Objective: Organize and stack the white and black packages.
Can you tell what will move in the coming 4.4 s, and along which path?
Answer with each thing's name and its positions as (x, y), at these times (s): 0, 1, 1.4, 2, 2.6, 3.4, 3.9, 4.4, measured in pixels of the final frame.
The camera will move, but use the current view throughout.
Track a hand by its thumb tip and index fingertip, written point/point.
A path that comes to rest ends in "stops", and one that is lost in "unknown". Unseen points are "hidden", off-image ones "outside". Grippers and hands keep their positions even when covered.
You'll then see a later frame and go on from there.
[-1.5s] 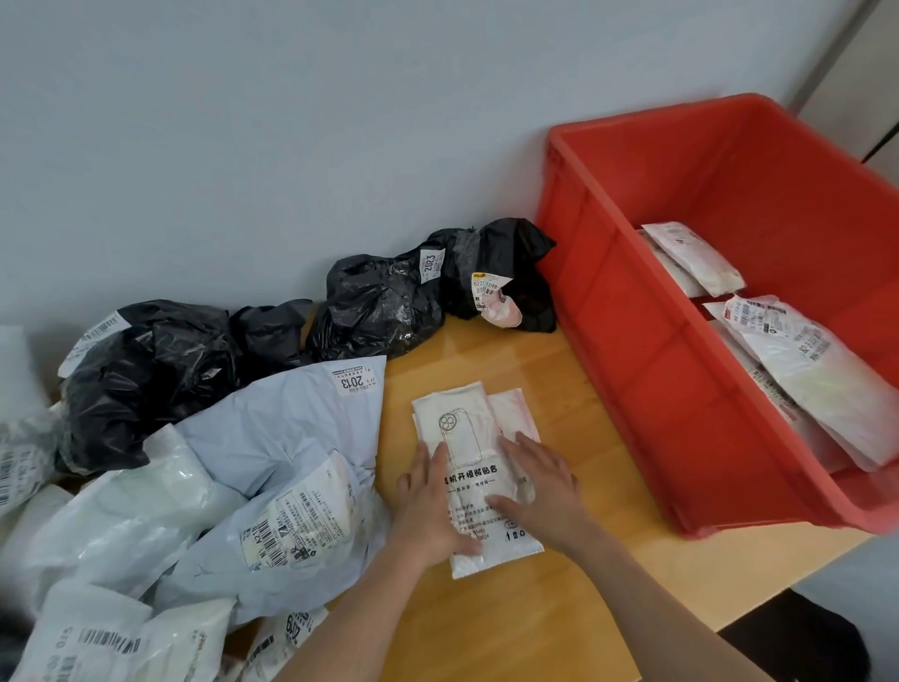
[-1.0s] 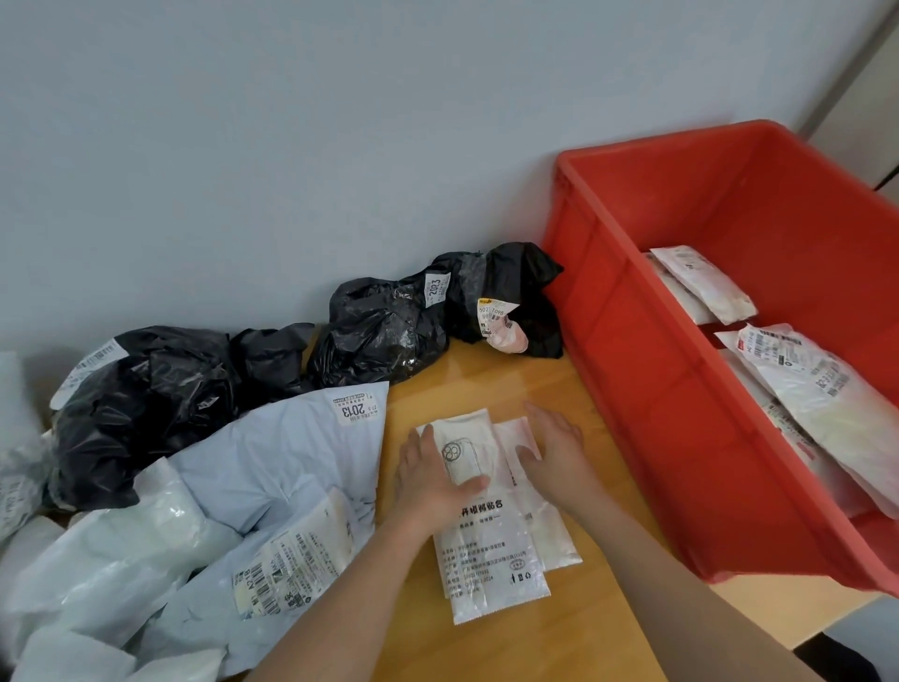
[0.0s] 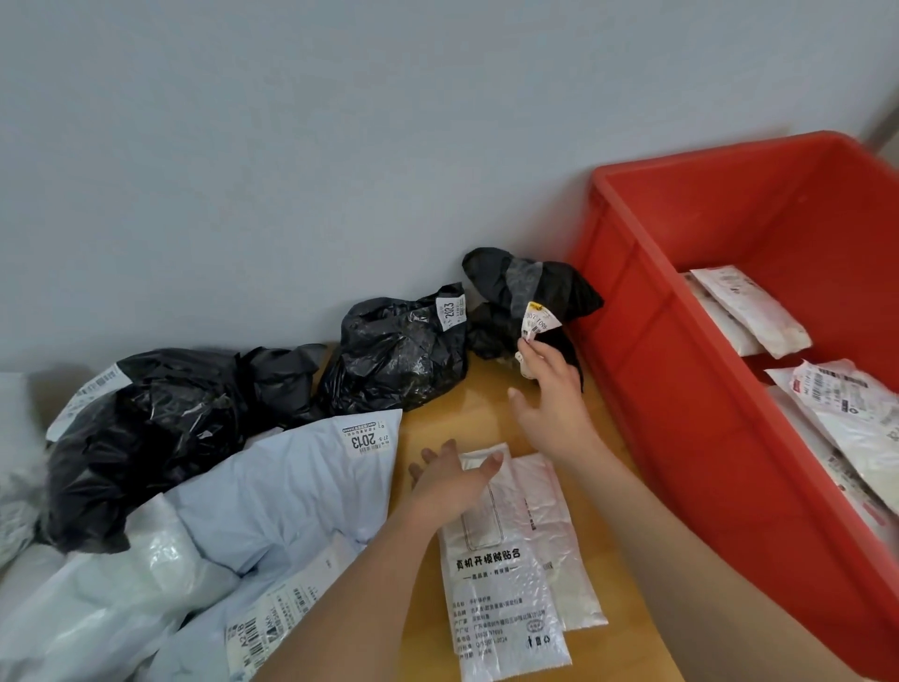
black mailer with yellow-marked label: (527, 309) (488, 460) (467, 534) (468, 526) (494, 586) (501, 555) (550, 644) (567, 619)
left hand: (500, 449)/(450, 435) (432, 463)/(442, 450) (391, 458)/(420, 472) (307, 443)/(353, 428) (364, 443)/(409, 446) (371, 409)/(408, 406) (446, 460)/(449, 463) (435, 484)/(456, 497)
right hand: (513, 387)/(521, 336) (587, 448)/(602, 398) (566, 477)/(556, 512) (636, 520)/(655, 598) (691, 427)/(627, 481) (703, 452)/(700, 433) (587, 480)/(604, 542) (657, 482)/(613, 484)

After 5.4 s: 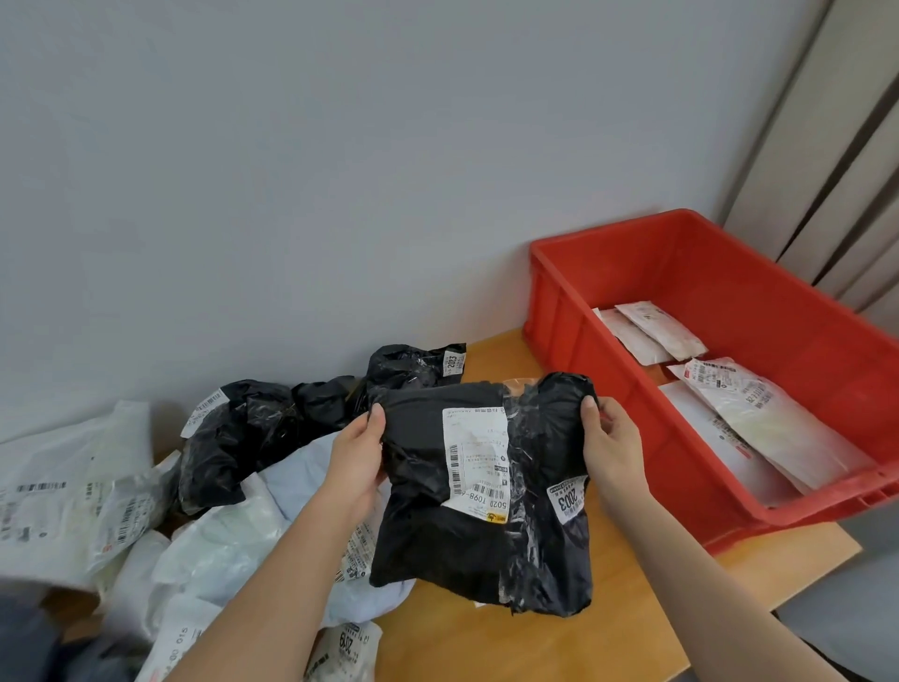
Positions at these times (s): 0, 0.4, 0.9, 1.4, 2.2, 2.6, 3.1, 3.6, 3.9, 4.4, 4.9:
black mailer with yellow-marked label: (485, 489) (507, 495) (443, 420) (459, 412) (492, 425) (515, 508) (524, 536) (526, 542) (519, 543) stops
left hand: (381, 405)/(403, 410) (428, 454)/(431, 449) (384, 424)/(382, 411) (411, 430)/(406, 420) (434, 454)/(424, 435) (451, 509)/(446, 505) (502, 572)/(506, 499) (514, 545)/(503, 502) (501, 554)/(497, 472) (500, 556)/(490, 474) (496, 539)/(450, 476)
right hand: (588, 395)/(574, 415) (591, 397)/(572, 409) (545, 425)/(524, 475) (489, 487)/(496, 458) (564, 422)/(564, 415) (576, 469)/(575, 458) (526, 545)/(530, 493) (524, 541)/(532, 492) (511, 532)/(517, 478) (533, 499)/(540, 472) (612, 523)/(608, 529)

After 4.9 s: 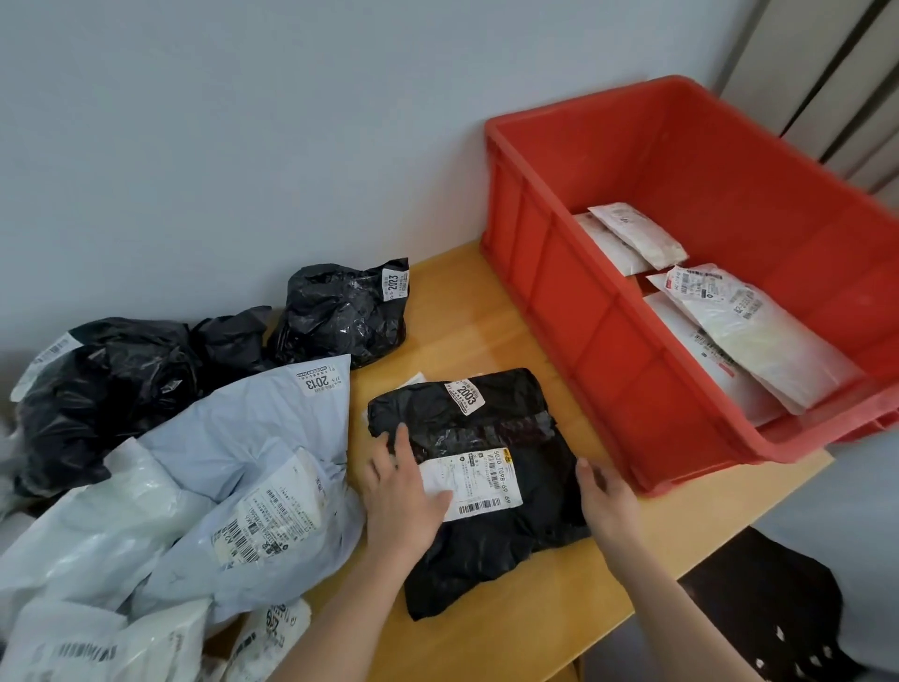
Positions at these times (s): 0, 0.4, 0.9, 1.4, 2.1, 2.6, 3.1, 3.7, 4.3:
stack of flat white packets: (414, 380) (414, 380) (414, 380) (414, 380) (414, 380) (397, 426) (413, 406) (401, 345) (475, 414)
black mailer with yellow-marked label: (476, 482) (484, 494) (479, 486) (480, 477) (495, 483) (494, 478) (500, 474) (505, 489) (511, 525)
left hand: (451, 486)/(395, 420) (429, 503)/(411, 504) (410, 479)/(392, 481) (401, 490)/(396, 516) (426, 488)/(419, 501) (417, 467)/(419, 489) (429, 439)/(420, 427) (370, 362)/(364, 338) (437, 407)/(446, 395)
right hand: (581, 457)/(575, 462) (576, 469)/(575, 484) (594, 451)/(591, 481) (595, 482)/(588, 529) (584, 460)/(587, 456) (533, 478)/(536, 445) (523, 487)/(525, 445) (532, 429)/(528, 419) (556, 394)/(537, 396)

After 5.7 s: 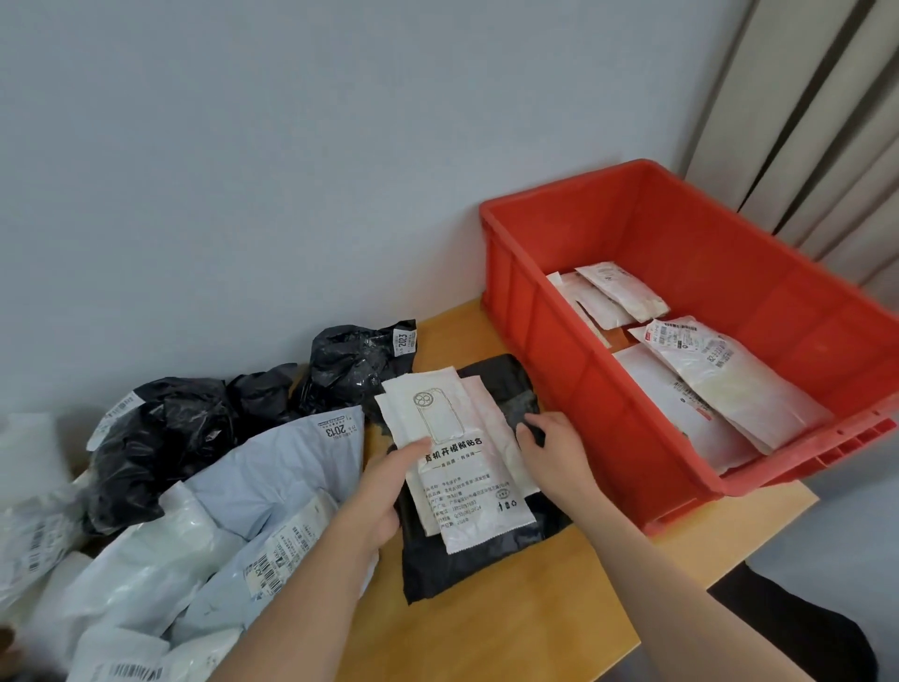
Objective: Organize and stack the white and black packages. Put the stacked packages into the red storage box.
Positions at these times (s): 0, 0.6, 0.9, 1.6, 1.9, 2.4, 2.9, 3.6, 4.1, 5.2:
stack of flat white packets: (458, 456) (462, 299) (535, 218) (659, 245) (660, 257) (578, 292) stops
black mailer with yellow-marked label: (473, 506) (501, 385) (559, 323) (731, 245) (722, 259) (622, 287) (616, 292) (609, 288) stops
left hand: (435, 443)/(439, 443) (432, 297)/(439, 293) (499, 218)/(509, 218) (639, 245)/(610, 241) (623, 251)/(580, 241) (553, 261)/(559, 252) (544, 276)/(548, 275) (547, 274)/(550, 279) (548, 279)/(554, 283) (447, 304)/(439, 298)
right hand: (521, 425)/(525, 414) (617, 287)/(595, 305) (696, 258)/(654, 284) (698, 270)/(709, 252) (693, 282)/(714, 270) (601, 300)/(618, 307) (603, 307)/(620, 314) (564, 325)/(601, 289) (558, 327)/(586, 287) (521, 280)/(510, 249)

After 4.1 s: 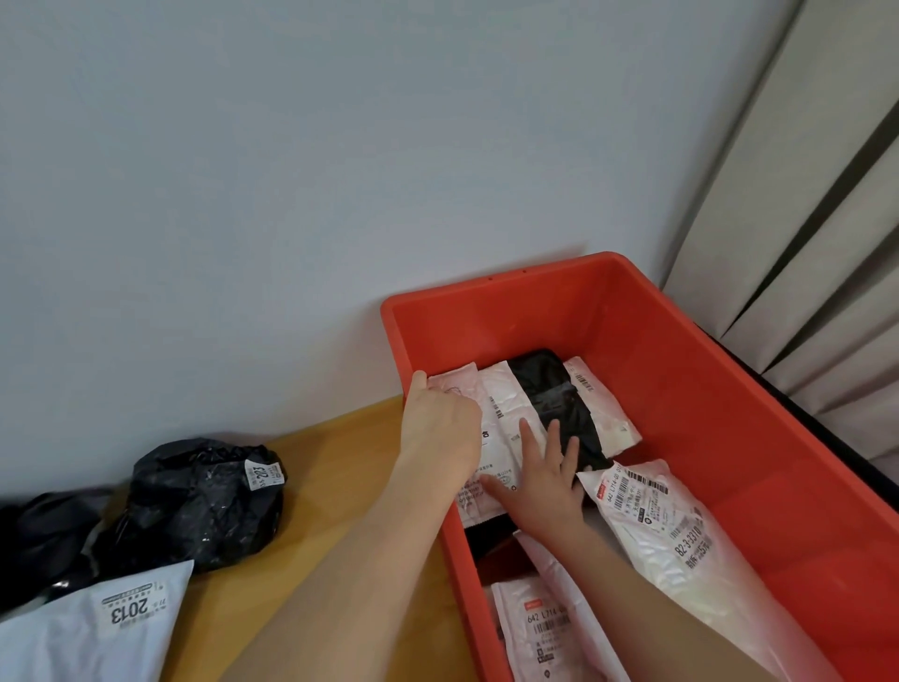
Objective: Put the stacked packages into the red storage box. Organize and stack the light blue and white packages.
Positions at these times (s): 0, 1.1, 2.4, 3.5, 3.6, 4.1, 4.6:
light blue mailer bag: (98, 630) (98, 630) (185, 666) outside (331, 672) (339, 666) (343, 681)
left hand: (456, 421)/(461, 430) (256, 488)/(265, 460) outside outside outside outside outside
right hand: (478, 472)/(525, 415) (370, 467)/(367, 408) outside outside outside outside outside

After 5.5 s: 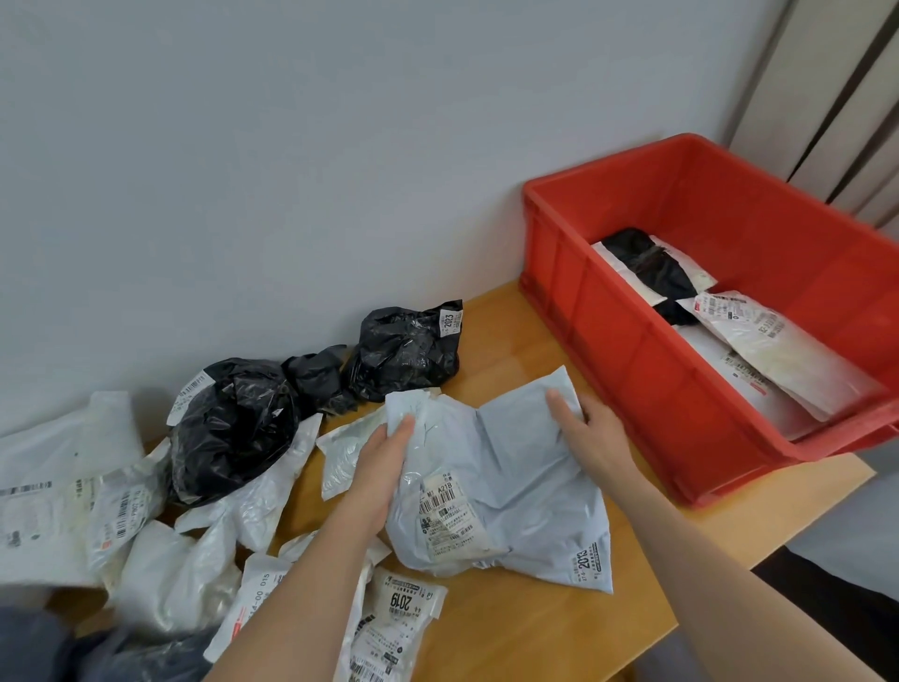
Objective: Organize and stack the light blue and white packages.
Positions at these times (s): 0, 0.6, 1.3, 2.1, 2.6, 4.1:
light blue mailer bag: (497, 485) (491, 485) (496, 466) (502, 455) (504, 427) (499, 459)
left hand: (413, 414)/(418, 421) (380, 425)/(397, 430) (439, 472)/(416, 487) (445, 475)/(440, 471) (445, 478)/(442, 460) (389, 520)/(400, 507)
right hand: (549, 390)/(563, 424) (597, 393)/(604, 431) (591, 454)/(576, 480) (594, 470)/(582, 492) (614, 395)/(613, 438) (606, 456)/(604, 467)

